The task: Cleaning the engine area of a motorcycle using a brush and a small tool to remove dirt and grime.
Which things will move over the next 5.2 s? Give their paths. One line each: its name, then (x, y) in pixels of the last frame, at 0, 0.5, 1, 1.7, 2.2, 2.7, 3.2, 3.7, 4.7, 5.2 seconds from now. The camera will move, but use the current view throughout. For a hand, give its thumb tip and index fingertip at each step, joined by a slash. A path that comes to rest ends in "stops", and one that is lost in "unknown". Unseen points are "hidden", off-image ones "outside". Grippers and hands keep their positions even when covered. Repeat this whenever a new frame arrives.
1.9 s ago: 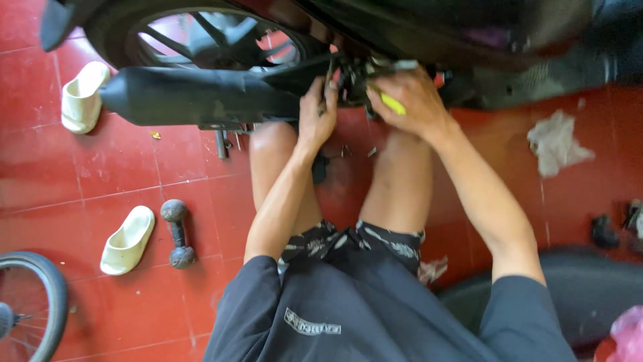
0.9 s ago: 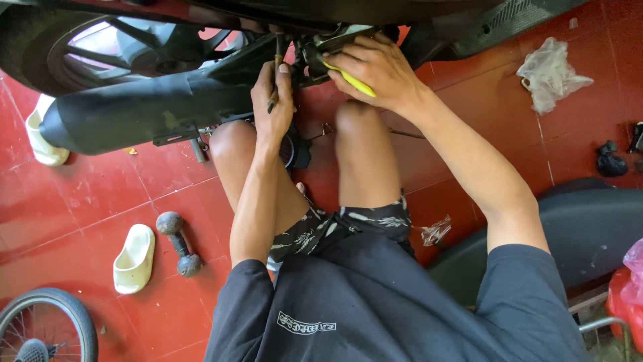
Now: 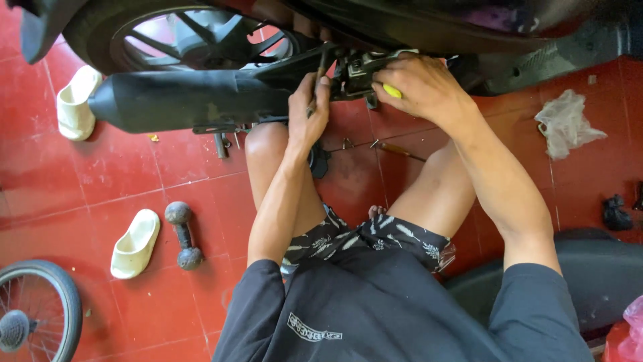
yellow-handled paintbrush: (387, 87) (375, 90) (373, 118) (356, 153) (346, 128) (369, 126) (374, 127) (391, 128) (408, 125) (406, 126)
thin dark metal tool: (318, 80) (321, 79) (324, 83) (324, 83) (325, 86) (332, 86) stops
left hand: (324, 81)/(330, 82) (325, 82)/(329, 85) (329, 82)/(334, 83) (328, 85)/(333, 88) (327, 84)/(333, 89) (336, 85)/(342, 89) stops
right hand: (379, 89)/(390, 87) (363, 97)/(360, 79) (358, 95)/(359, 86) (343, 135)/(345, 118) (333, 135)/(343, 127) (357, 128)/(373, 105) (363, 133)/(377, 116) (384, 121)/(391, 110) (401, 120)/(412, 110) (400, 118)/(404, 108)

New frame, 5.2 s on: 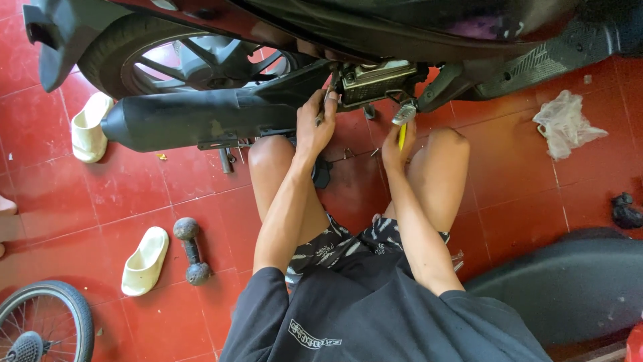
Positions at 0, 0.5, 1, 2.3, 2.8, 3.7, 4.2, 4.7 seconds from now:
yellow-handled paintbrush: (403, 131) (382, 134) (390, 135) (383, 113) (386, 112) (390, 114) (387, 110) (353, 115)
right hand: (396, 123)/(400, 114) (373, 135)/(371, 126) (389, 133)/(396, 123) (379, 129)/(378, 120) (393, 126)/(390, 121) (393, 131)/(389, 123) (380, 125)/(387, 115) (348, 141)/(350, 126)

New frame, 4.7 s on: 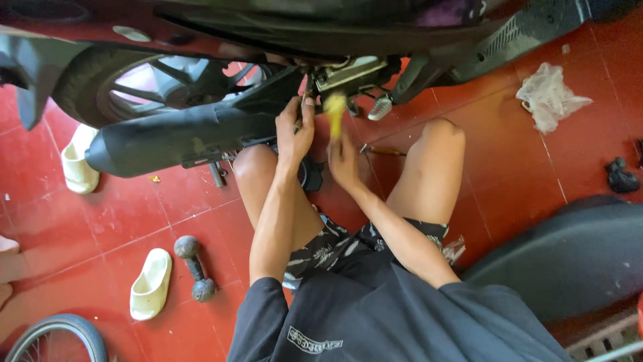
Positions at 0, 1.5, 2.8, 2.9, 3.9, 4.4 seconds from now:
yellow-handled paintbrush: (336, 115) (334, 128) (382, 122) (381, 119) (420, 114) (420, 104)
right hand: (333, 141)/(334, 127) (343, 139)/(341, 148) (388, 129)/(383, 130) (381, 130)/(378, 130) (425, 98)/(411, 106) (414, 97)/(410, 97)

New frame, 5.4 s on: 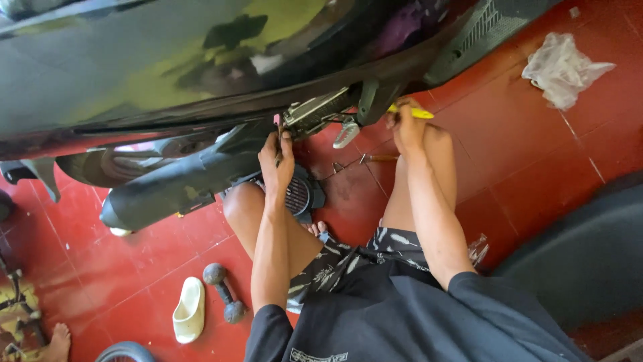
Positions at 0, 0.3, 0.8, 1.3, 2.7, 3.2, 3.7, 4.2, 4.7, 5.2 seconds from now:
yellow-handled paintbrush: (407, 111) (405, 107) (408, 108) (405, 107) (399, 110) (400, 110) (397, 110) (394, 117) (395, 111) (398, 111)
left hand: (283, 136)/(289, 140) (285, 134)/(290, 136) (285, 132)/(289, 133) (281, 125)/(289, 130) (282, 129)/(288, 135) (282, 128)/(286, 133) (284, 125)/(288, 127) stops
right hand: (399, 105)/(399, 106) (392, 94)/(389, 98) (393, 94)/(393, 98) (390, 95)/(386, 94) (394, 103)/(394, 107) (387, 99)/(387, 103) (392, 100)/(389, 105) (386, 112)/(383, 114) (389, 102)/(389, 109) (396, 103)/(389, 102)

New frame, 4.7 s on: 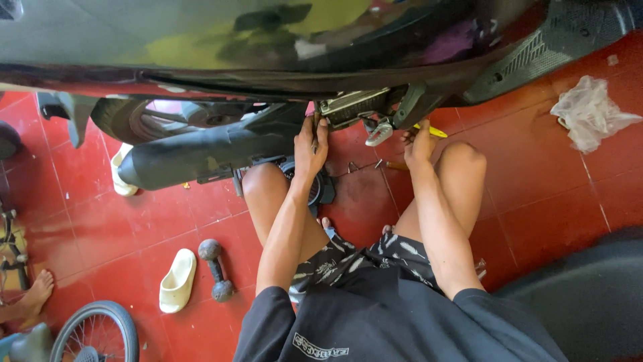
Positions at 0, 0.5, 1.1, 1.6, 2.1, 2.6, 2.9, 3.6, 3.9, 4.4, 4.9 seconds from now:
yellow-handled paintbrush: (425, 128) (431, 128) (422, 124) (432, 133) (425, 134) (426, 136) (435, 136) (429, 129) (433, 129) (416, 141) (406, 153)
right hand: (420, 118)/(419, 125) (431, 120)/(424, 118) (435, 114)/(424, 126) (417, 114)/(414, 108) (422, 127)/(420, 127) (413, 123)/(405, 117) (422, 120)/(417, 119) (419, 119)/(413, 120) (441, 110)/(423, 117) (428, 129)/(413, 133) (398, 139)/(396, 142)

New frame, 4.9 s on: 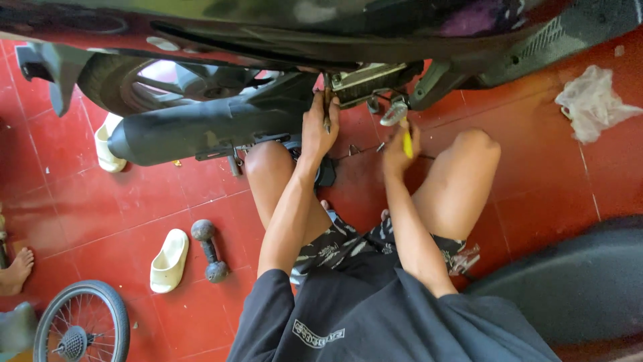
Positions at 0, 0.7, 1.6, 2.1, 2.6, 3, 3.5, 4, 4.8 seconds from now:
yellow-handled paintbrush: (407, 139) (397, 130) (406, 127) (356, 139) (381, 126) (392, 143) (386, 124) (345, 118) (388, 107)
right hand: (400, 125)/(397, 127) (388, 122)/(401, 114) (396, 126)/(400, 118) (347, 142)/(351, 132) (377, 124)/(377, 116) (385, 140)/(387, 124) (380, 140)/(380, 126) (343, 138)/(346, 126) (381, 122)/(383, 110)

